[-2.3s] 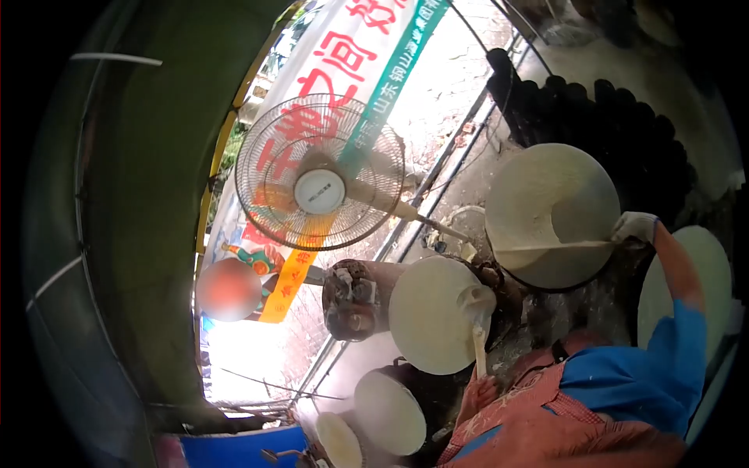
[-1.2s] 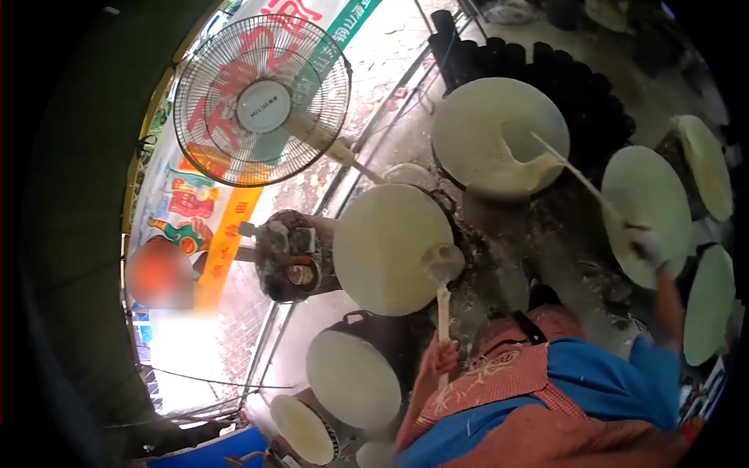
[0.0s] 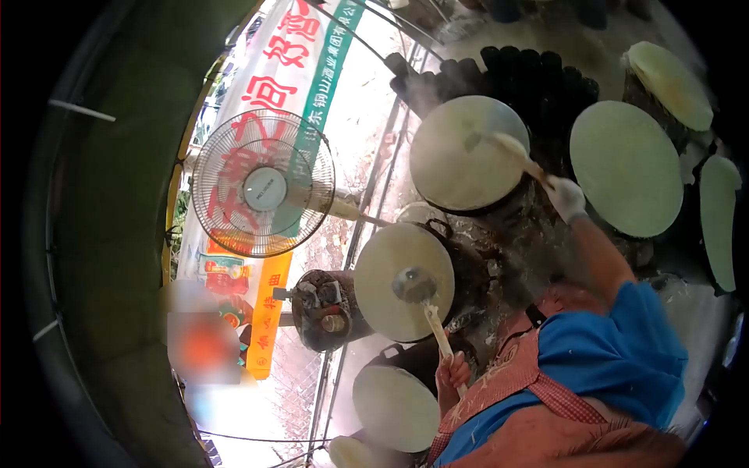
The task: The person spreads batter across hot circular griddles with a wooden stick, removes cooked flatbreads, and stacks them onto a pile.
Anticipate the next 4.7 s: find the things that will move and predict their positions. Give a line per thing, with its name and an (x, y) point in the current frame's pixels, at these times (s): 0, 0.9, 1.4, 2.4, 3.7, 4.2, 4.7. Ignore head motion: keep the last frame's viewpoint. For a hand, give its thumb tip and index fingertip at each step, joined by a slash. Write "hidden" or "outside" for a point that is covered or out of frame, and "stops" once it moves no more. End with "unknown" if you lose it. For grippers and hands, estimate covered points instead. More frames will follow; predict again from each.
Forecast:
long flat wooden spreading stick: (522, 159) (498, 96) (494, 171) (499, 181) (486, 451) outside outside
metal ladle with wooden handle: (435, 325) (451, 294) (440, 310) (461, 196) outside outside outside
left hand: (445, 356)/(447, 333) (453, 336)/(460, 321) (444, 333)/(448, 318) (471, 200)/(468, 204) outside outside outside
right hand: (539, 190)/(543, 190) (519, 131)/(518, 132) (522, 190)/(519, 189) (539, 211)/(541, 206) (509, 426)/(502, 418) outside outside

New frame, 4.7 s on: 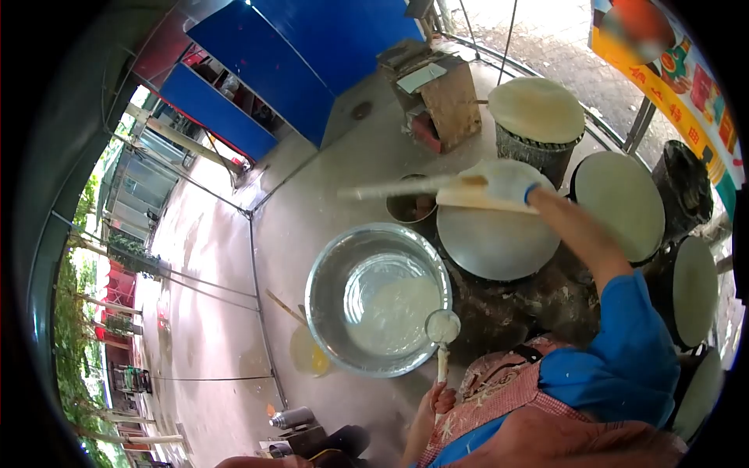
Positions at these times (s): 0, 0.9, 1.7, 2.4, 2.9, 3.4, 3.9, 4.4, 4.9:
long flat wooden spreading stick: (412, 187) (594, 98) (416, 319) (412, 335) (314, 284) (448, 297) (595, 253) (541, 203) (545, 196)
metal ladle with wooden handle: (442, 362) (467, 322) (387, 361) (363, 352) (221, 351) (381, 317) (495, 236) (482, 197) (439, 277)
thin round flatbread: (486, 200) (538, 110) stops
left hand: (440, 382)/(442, 392) (473, 330)/(480, 334) (392, 356)/(393, 360) (363, 352)/(366, 364) (237, 366)/(257, 385) (384, 336)/(395, 346) (494, 251)/(493, 259) (481, 217)/(474, 191) (437, 304)/(432, 280)
right hand: (488, 189)/(488, 180) (580, 129)/(578, 135) (437, 303)/(442, 297) (452, 352)/(462, 344) (395, 321)/(392, 300) (509, 345)/(514, 333) (613, 311)/(618, 307) (562, 252)/(564, 247) (549, 234)/(551, 232)

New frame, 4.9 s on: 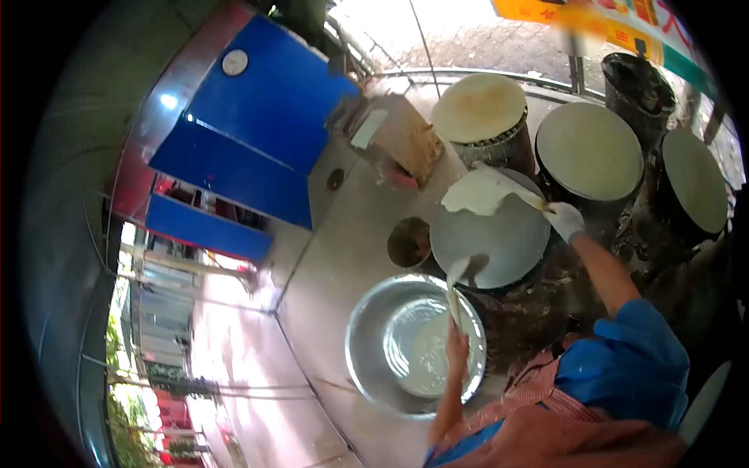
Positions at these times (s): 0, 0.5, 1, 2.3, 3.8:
long flat wooden spreading stick: (515, 188) (475, 232) (518, 188) (474, 219) (501, 296)
metal ladle with wooden handle: (454, 307) (452, 321) (456, 338) (477, 379) (459, 427)
left hand: (463, 331)/(449, 312) (464, 350)/(449, 331) (478, 360)/(457, 352) (504, 390)/(486, 386) (471, 450)/(477, 456)
right hand: (534, 220)/(537, 217) (514, 247)/(515, 243) (538, 207)/(539, 210) (508, 200)/(511, 200) (542, 311)/(543, 305)

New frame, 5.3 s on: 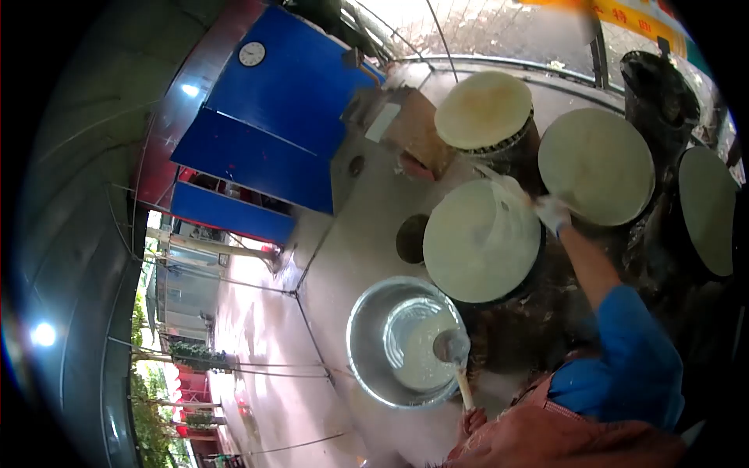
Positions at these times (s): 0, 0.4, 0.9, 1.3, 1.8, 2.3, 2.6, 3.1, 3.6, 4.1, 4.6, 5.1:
long flat wooden spreading stick: (510, 187) (522, 260) (493, 228) (535, 234) (496, 305) (605, 230) (682, 240) (601, 251) (569, 185) outside (465, 11) (512, 51)
metal ladle with wooden handle: (462, 381) (449, 391) (446, 377) (446, 310) (448, 351) (485, 363) (533, 358) (540, 339) (515, 351) (530, 321) (529, 323) (517, 332)
thin round flatbread: (596, 166) (596, 166) (596, 166) (596, 166) (596, 166) (596, 166) (596, 166) (596, 166) (597, 164) (609, 57) (516, 41) (482, 110)
left hand: (465, 405)/(465, 417) (453, 409)/(452, 421) (445, 390)/(446, 396) (448, 316)/(448, 328) (453, 360)/(453, 378) (482, 379)/(490, 375) (526, 372)/(537, 364) (535, 357)/(546, 347) (510, 368)/(521, 359) (531, 342)/(540, 334) (540, 332)/(548, 321) (524, 332)/(531, 321)
right hand: (525, 211)/(531, 210) (540, 269)/(540, 267) (538, 248)/(539, 244) (567, 266)/(571, 261) (545, 333)/(548, 324) (621, 283)/(629, 273) (692, 298)/(698, 291) (645, 291)/(651, 278) (615, 186)/(615, 182) (623, 17)/(620, 11) (488, 6)/(488, 4) (523, 86)/(523, 92)

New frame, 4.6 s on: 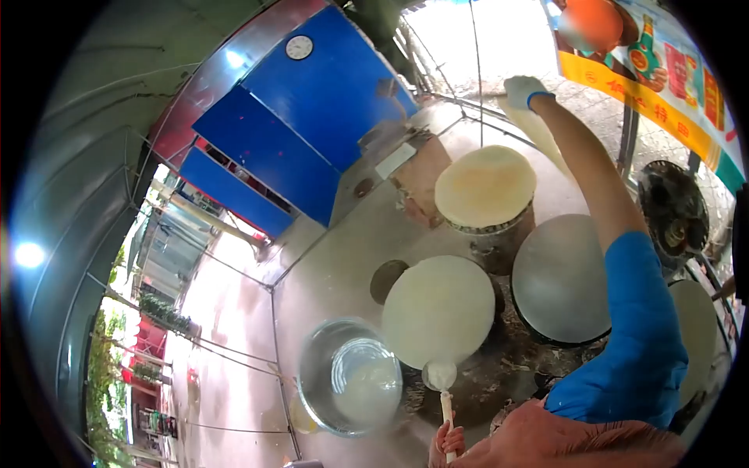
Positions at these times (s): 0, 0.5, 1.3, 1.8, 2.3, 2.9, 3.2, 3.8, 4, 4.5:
long flat wooden spreading stick: (489, 95) (531, 138) (361, 364) (359, 400) (305, 388) (366, 402) (518, 418) (620, 309) (633, 282) (619, 283)
metal ladle with wooden handle: (446, 406) (434, 408) (343, 424) (357, 417) (246, 416) (299, 415) (460, 389) (569, 273) (568, 258) (501, 315)
thin round flatbread: (536, 132) (485, 186) stops
left hand: (453, 416)/(464, 409) (440, 411)/(450, 404) (350, 433)/(356, 438) (362, 414)/(362, 421) (249, 420)/(254, 434) (302, 428)/(300, 440) (442, 391)/(455, 392) (571, 285)/(571, 264) (556, 282)/(561, 255) (492, 337)/(495, 312)
right hand: (514, 96)/(516, 93) (529, 177)/(527, 183) (384, 351)/(388, 343) (376, 404)/(385, 398) (335, 406)/(335, 394) (409, 439)/(419, 430) (534, 463)/(543, 458) (621, 365)/(626, 358) (623, 344)/(623, 338) (610, 314)/(611, 314)

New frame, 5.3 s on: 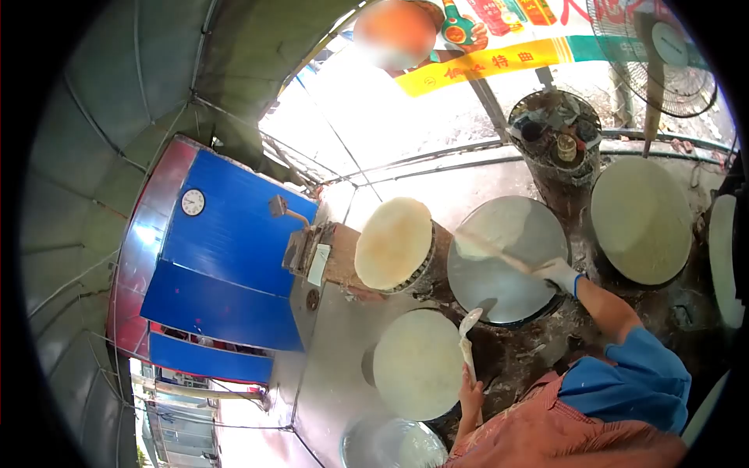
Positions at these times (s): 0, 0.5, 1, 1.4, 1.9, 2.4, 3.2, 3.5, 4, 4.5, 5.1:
long flat wooden spreading stick: (501, 255) (521, 244) (490, 222) (482, 233) (471, 257) (565, 300) (553, 307) (547, 304) (562, 259) (545, 207) (550, 263)
metal ladle with wooden handle: (467, 353) (475, 371) (483, 397) (486, 404) (485, 416) (464, 433) (437, 458) (451, 448) (491, 416) (490, 418) (469, 416)
left hand: (479, 381)/(464, 363) (491, 394)/(471, 383) (501, 416)/(482, 409) (506, 422)/(488, 414) (505, 437)/(488, 428) (475, 456)/(460, 443) outside outside/(462, 456) (488, 448)/(493, 436) (496, 441)/(502, 428) (471, 441)/(479, 430)
right hand: (541, 272)/(542, 270) (554, 244)/(553, 243) (536, 224)/(542, 226) (533, 234)/(536, 237) (526, 238)/(527, 240) (601, 344)/(600, 335) (568, 339)/(570, 333) (565, 330)/(567, 328) (573, 289)/(578, 288) (561, 242)/(565, 245) (576, 287)/(577, 283)

